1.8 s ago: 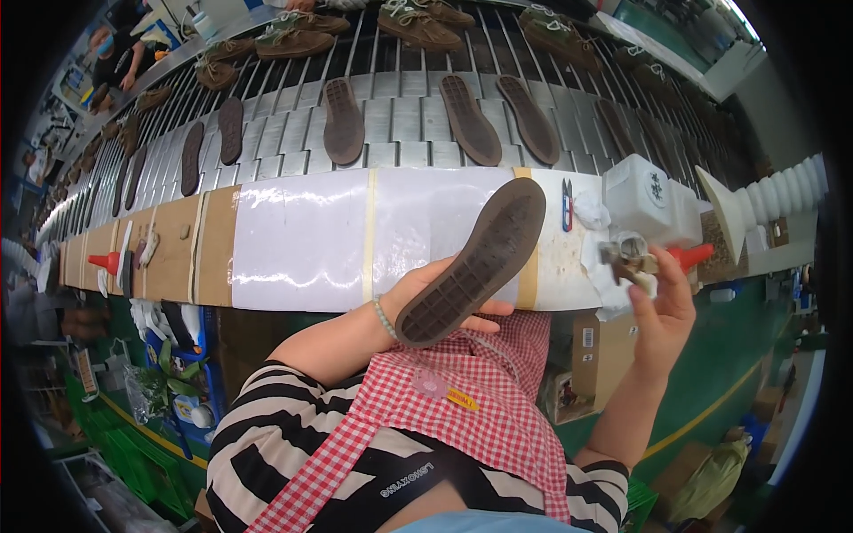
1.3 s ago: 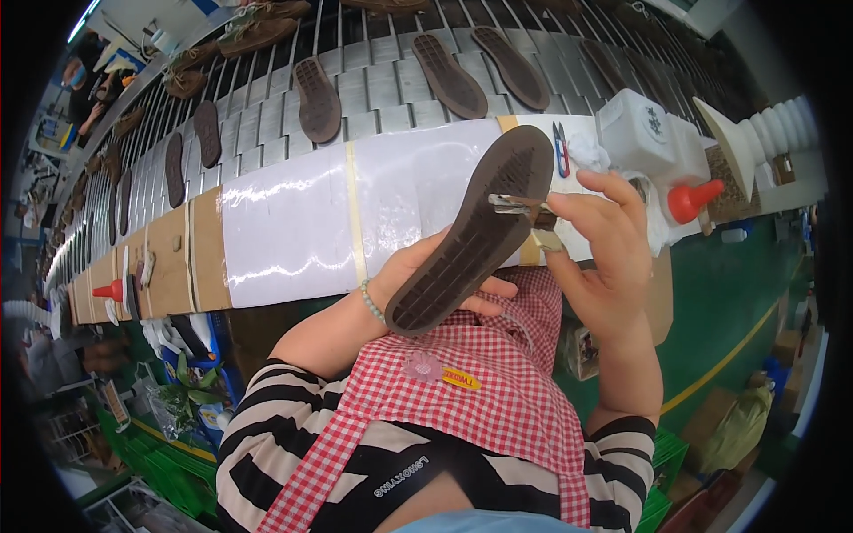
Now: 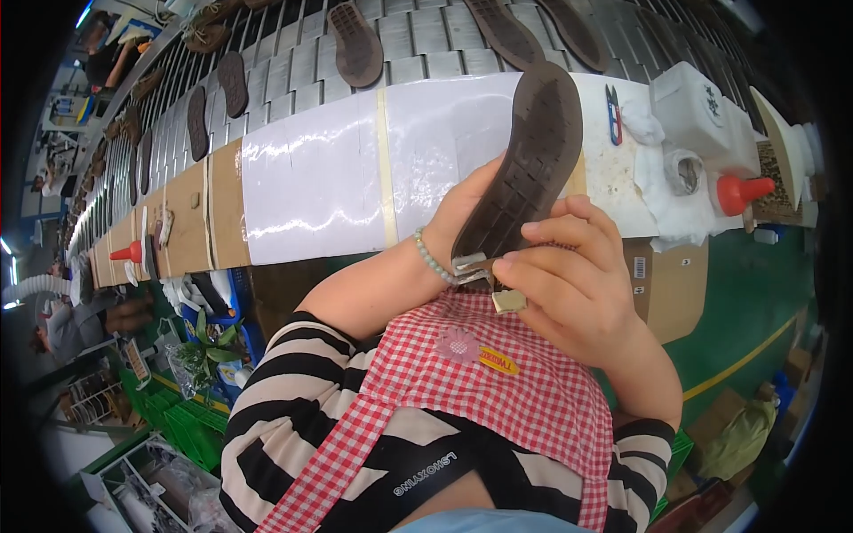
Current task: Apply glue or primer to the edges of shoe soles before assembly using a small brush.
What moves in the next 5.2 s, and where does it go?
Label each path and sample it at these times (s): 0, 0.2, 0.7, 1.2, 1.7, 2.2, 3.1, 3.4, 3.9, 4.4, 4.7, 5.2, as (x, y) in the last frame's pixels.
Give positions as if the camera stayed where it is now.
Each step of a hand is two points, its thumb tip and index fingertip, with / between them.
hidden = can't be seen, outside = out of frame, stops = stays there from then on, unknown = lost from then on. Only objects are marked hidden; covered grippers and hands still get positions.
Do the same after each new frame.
brown rubber shoe sole: (525, 167) (526, 181) (520, 177) (514, 166) (524, 178) (525, 180) (422, 146) (428, 189) (454, 159) (509, 167) (524, 167) (520, 174)
metal clip glue brush: (489, 278) (488, 280) (542, 256) (534, 251) (562, 228) (597, 202) (697, 177) (689, 179) (714, 210) (581, 189) (522, 203) (475, 264)
left hand: (512, 154)/(550, 160) (506, 158)/(551, 168) (500, 144)/(565, 156) (486, 131)/(553, 138) (493, 152)/(561, 159) (490, 157)/(554, 170) (383, 116)/(429, 96) (383, 143)/(458, 161) (413, 121)/(484, 120) (480, 136)/(539, 134) (490, 146)/(550, 149) (490, 147)/(549, 150)
right hand: (520, 289)/(507, 265) (525, 302)/(504, 285) (566, 284)/(582, 238) (540, 284)/(569, 241) (569, 255)/(600, 217) (608, 230)/(634, 191) (703, 187)/(717, 166) (691, 187)/(702, 165) (724, 211)/(732, 200) (608, 223)/(634, 163) (545, 231)/(556, 180) (512, 281)/(497, 245)

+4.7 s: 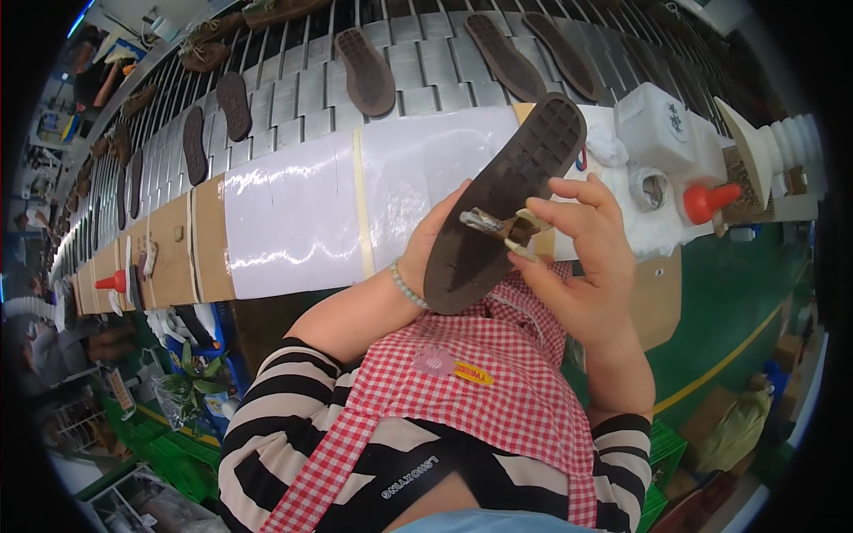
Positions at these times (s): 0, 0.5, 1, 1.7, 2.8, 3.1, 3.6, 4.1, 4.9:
brown rubber shoe sole: (504, 197) (501, 203) (498, 207) (511, 220) (505, 210) (512, 211) (517, 224) (529, 227) (352, 103)
metal clip glue brush: (504, 229) (465, 285) (466, 285) (513, 277) (538, 254) (561, 239) (546, 232) (565, 190) (545, 178)
left hand: (473, 180)/(526, 180) (473, 181)/(526, 181) (473, 180)/(521, 179) (488, 179)/(542, 183) (473, 174)/(537, 174) (482, 177)/(546, 184) (483, 192)/(546, 203) (506, 197)/(560, 210) (320, 87)/(341, 77)
right hand: (525, 252)/(533, 207) (498, 298)/(484, 267) (501, 297)/(488, 267) (552, 297)/(538, 273) (551, 284)/(574, 248) (570, 265)/(588, 229) (563, 259)/(583, 224) (581, 219)/(595, 179) (551, 190)/(567, 158)

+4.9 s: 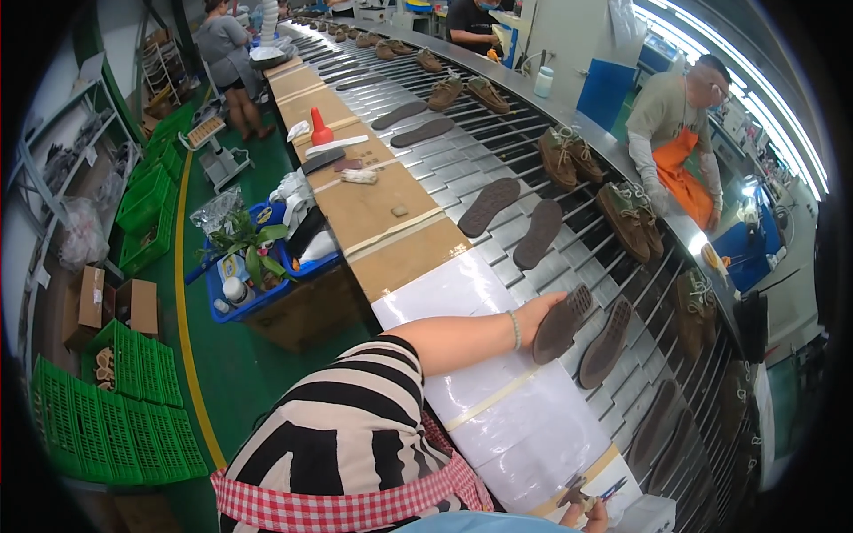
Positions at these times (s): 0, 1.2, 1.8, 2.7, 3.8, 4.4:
brown rubber shoe sole: (561, 325) (579, 305) stops
brown rubber shoe sole: (538, 233) (547, 235) (586, 272) (575, 444) (597, 490) (556, 458)
metal clip glue brush: (577, 496) (564, 492) (559, 501) outside outside outside
left hand: (566, 295)/(580, 311) (526, 272)/(522, 252) (521, 250)/(554, 235) (552, 382)/(577, 417) (553, 411)/(574, 442) (541, 419)/(558, 453)
right hand: (571, 504)/(597, 499) (554, 503)/(582, 498) (549, 514)/(579, 509) outside outside outside

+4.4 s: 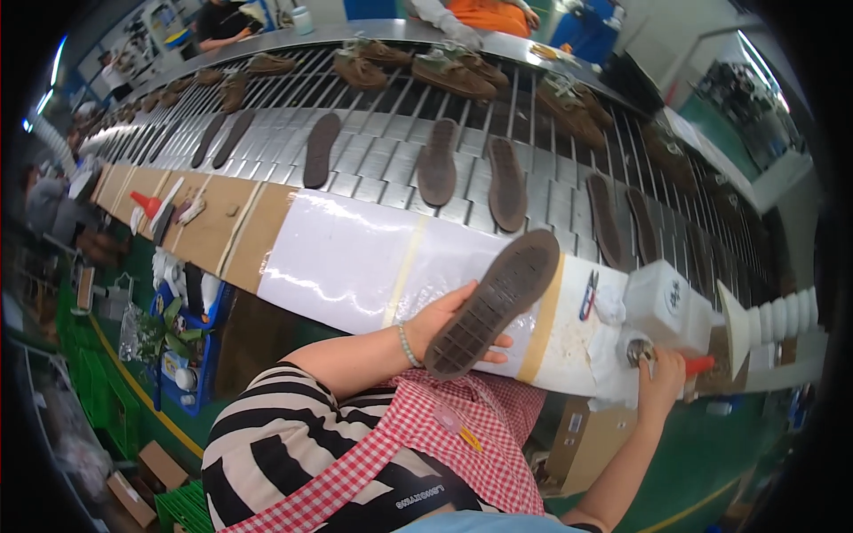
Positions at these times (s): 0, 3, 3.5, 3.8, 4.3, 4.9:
brown rubber shoe sole: (493, 305) (493, 316) (496, 323) (493, 318) (490, 332) (489, 314)
metal clip glue brush: (645, 357) (531, 343) (487, 345) (447, 373) (448, 383) (465, 388)
left hand: (473, 280)/(515, 298) (479, 298)/(516, 310) (477, 301)/(518, 321) (482, 296)/(514, 309) (485, 305)/(518, 322) (481, 286)/(524, 297)
right hand: (644, 365)/(657, 347) (551, 371)/(572, 334) (501, 374)/(508, 340) (469, 394)/(465, 366) (468, 416)/(453, 397) (470, 411)/(495, 378)

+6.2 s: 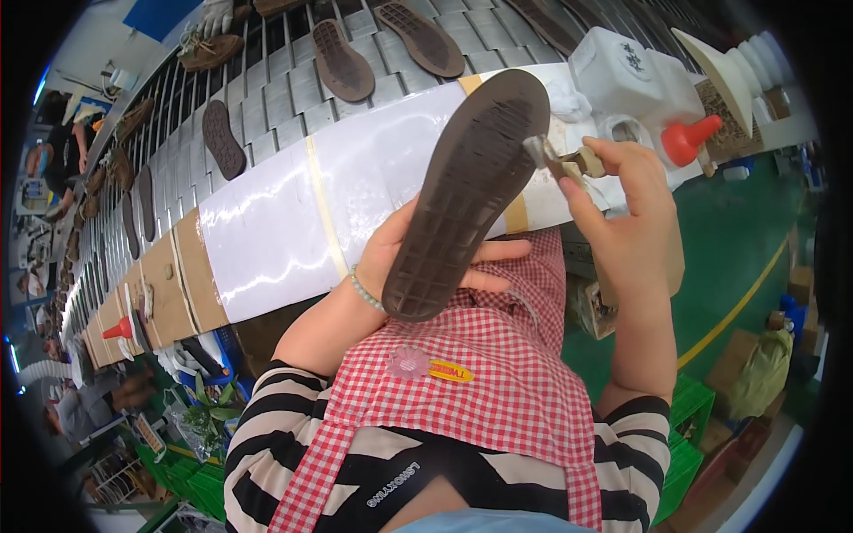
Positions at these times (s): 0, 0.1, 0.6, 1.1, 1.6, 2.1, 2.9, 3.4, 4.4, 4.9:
brown rubber shoe sole: (467, 195) (468, 197) (474, 210) (421, 150) (348, 202) (372, 200) (440, 174) (438, 179) (451, 197) (423, 169)
metal clip glue brush: (560, 161) (543, 172) (486, 213) (622, 119) (627, 133) (659, 168) (448, 209) (421, 276) (455, 264) (470, 247)
left hand: (429, 184)/(492, 177) (434, 184)/(496, 178) (444, 198)/(504, 203) (394, 166)/(441, 135) (297, 174)/(347, 146) (330, 192)/(401, 182) (421, 166)/(466, 137) (436, 171)/(475, 147) (437, 173)/(486, 167) (404, 148)/(469, 132)
right hand: (567, 191)/(587, 147) (562, 200)/(578, 152) (518, 225)/(511, 175) (630, 143)/(647, 108) (635, 147)/(642, 121) (665, 167)/(674, 153) (486, 232)/(463, 194) (463, 279)/(435, 251) (496, 288)/(468, 273) (487, 276)/(498, 230)

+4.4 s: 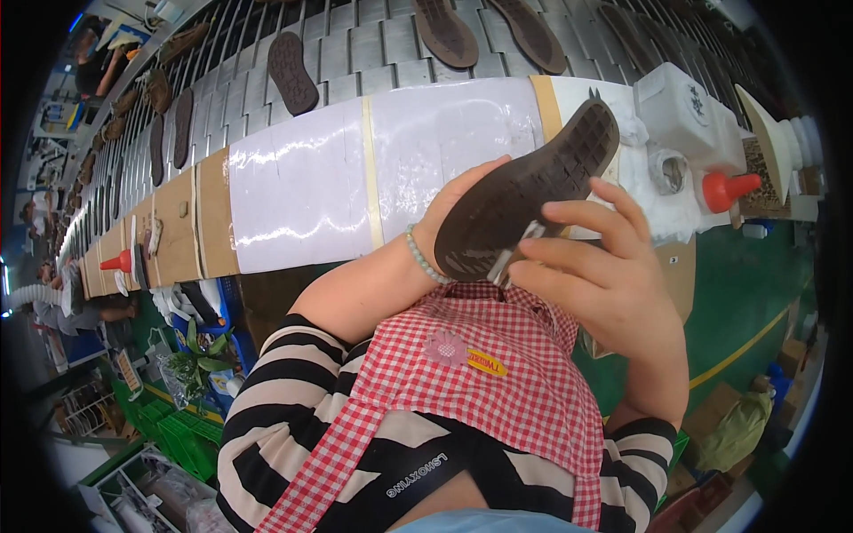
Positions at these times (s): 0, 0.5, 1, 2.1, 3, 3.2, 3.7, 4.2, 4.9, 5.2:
brown rubber shoe sole: (525, 191) (509, 153) (508, 158) (534, 190) (368, 40) stops
brown rubber shoe sole: (292, 73) (292, 73) (292, 73) (292, 73) (292, 73) (299, 50) (269, 65) (331, 96) (432, 165) (432, 171)
metal clip glue brush: (514, 259) (528, 245) (560, 226) (571, 191) (574, 186) (594, 172) (628, 170) (701, 208) (681, 187) (683, 191)
left hand: (505, 163)/(554, 169) (482, 129)/(548, 130) (495, 151)/(545, 145) (512, 169)/(564, 166) (339, 37)/(351, 29) (349, 48)/(323, 45) (292, 59)/(285, 51) (306, 90)/(381, 61) (390, 147)/(447, 142) (416, 148)/(471, 141)
right hand: (550, 291)/(527, 271) (537, 277)/(561, 234) (574, 249)/(605, 213) (579, 222)/(593, 176) (589, 212)/(606, 168) (602, 196)/(622, 153) (640, 191)/(665, 153) (698, 216)/(715, 191) (683, 198)/(694, 179) (688, 204)/(702, 188)

